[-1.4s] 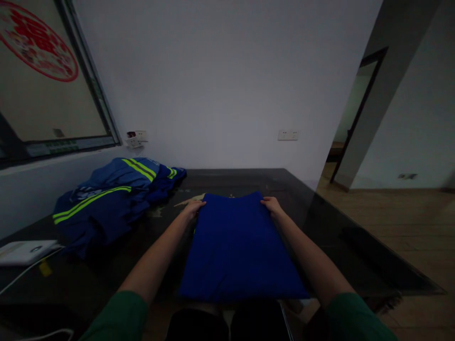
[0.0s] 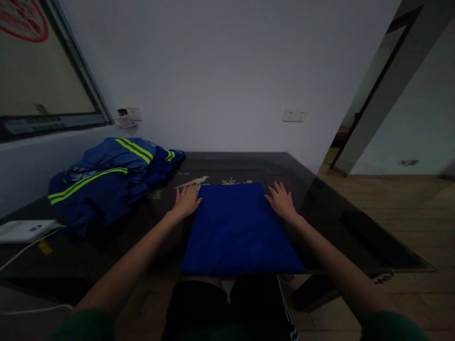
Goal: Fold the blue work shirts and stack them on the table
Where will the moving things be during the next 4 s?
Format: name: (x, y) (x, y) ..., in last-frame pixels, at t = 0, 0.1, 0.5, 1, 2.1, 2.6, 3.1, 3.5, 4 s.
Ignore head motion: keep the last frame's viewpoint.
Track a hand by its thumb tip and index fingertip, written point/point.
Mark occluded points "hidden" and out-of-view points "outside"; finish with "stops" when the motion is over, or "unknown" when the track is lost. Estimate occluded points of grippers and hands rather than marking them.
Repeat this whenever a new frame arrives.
blue work shirt with reflective stripes: (237, 225) (238, 221) (236, 209) stops
left hand: (205, 196)/(202, 186) (218, 202)/(218, 192) (228, 203)/(230, 195) (201, 207)/(200, 196) (195, 236)/(197, 229) (210, 225)/(214, 215) (222, 231)/(226, 216) (216, 230)/(218, 216) (239, 234)/(243, 220)
right hand: (263, 194)/(266, 187) (255, 200)/(257, 191) (245, 204)/(246, 194) (274, 206)/(273, 198) (278, 229)/(278, 227) (270, 221)/(265, 208) (259, 229)/(262, 215) (266, 230)/(267, 218) (249, 230)/(249, 215)

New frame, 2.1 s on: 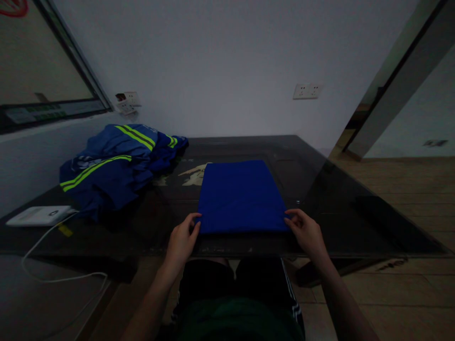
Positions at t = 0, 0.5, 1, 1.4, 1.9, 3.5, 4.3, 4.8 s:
blue work shirt with reflective stripes: (240, 196) (241, 195) (239, 197) (239, 197) (239, 194) hidden (320, 171) (321, 170)
blue work shirt with reflective stripes: (100, 184) (100, 184) (100, 184) (100, 184) (100, 184) hidden hidden (112, 173)
left hand: (200, 222)/(202, 216) (214, 212)/(218, 203) (227, 218)/(230, 203) (221, 217)/(223, 204) (244, 221)/(248, 207) unknown
right hand: (285, 216)/(284, 214) (277, 208)/(272, 195) (265, 217)/(268, 202) (272, 217)/(274, 205) (254, 217)/(254, 203) unknown

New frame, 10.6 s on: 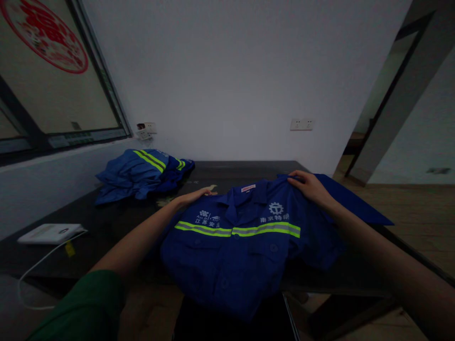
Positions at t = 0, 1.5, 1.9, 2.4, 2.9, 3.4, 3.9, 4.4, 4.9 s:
blue work shirt with reflective stripes: (238, 246) hidden (244, 203) (233, 245) (230, 239) (230, 239) (230, 239) (230, 239) (230, 235)

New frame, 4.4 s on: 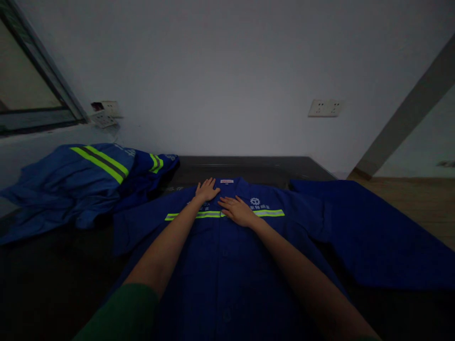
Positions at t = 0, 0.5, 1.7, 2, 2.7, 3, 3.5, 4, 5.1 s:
blue work shirt with reflective stripes: (225, 265) (226, 265) (225, 266) (224, 265) (224, 262) (225, 263) (227, 271) (227, 271) (233, 281)
left hand: (218, 188)/(216, 179) (159, 197)/(166, 193) (205, 180)/(205, 182) (205, 182)/(205, 182) (204, 179)/(203, 182) (200, 183)/(202, 182) (199, 192)/(201, 184) (177, 255)/(185, 236) outside
right hand: (222, 211)/(217, 203) (249, 188)/(245, 186) (253, 180)/(252, 181) (253, 181)/(252, 182) (252, 181)/(253, 182) (255, 181)/(255, 180) (260, 193)/(260, 186) (271, 239)/(267, 224) unknown

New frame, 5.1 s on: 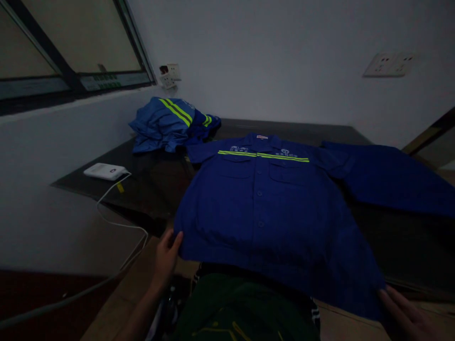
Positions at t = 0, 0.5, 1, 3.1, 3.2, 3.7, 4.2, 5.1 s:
blue work shirt with reflective stripes: (259, 201) (261, 202) hidden (265, 207) (267, 207) (267, 208) (266, 209) (260, 208)

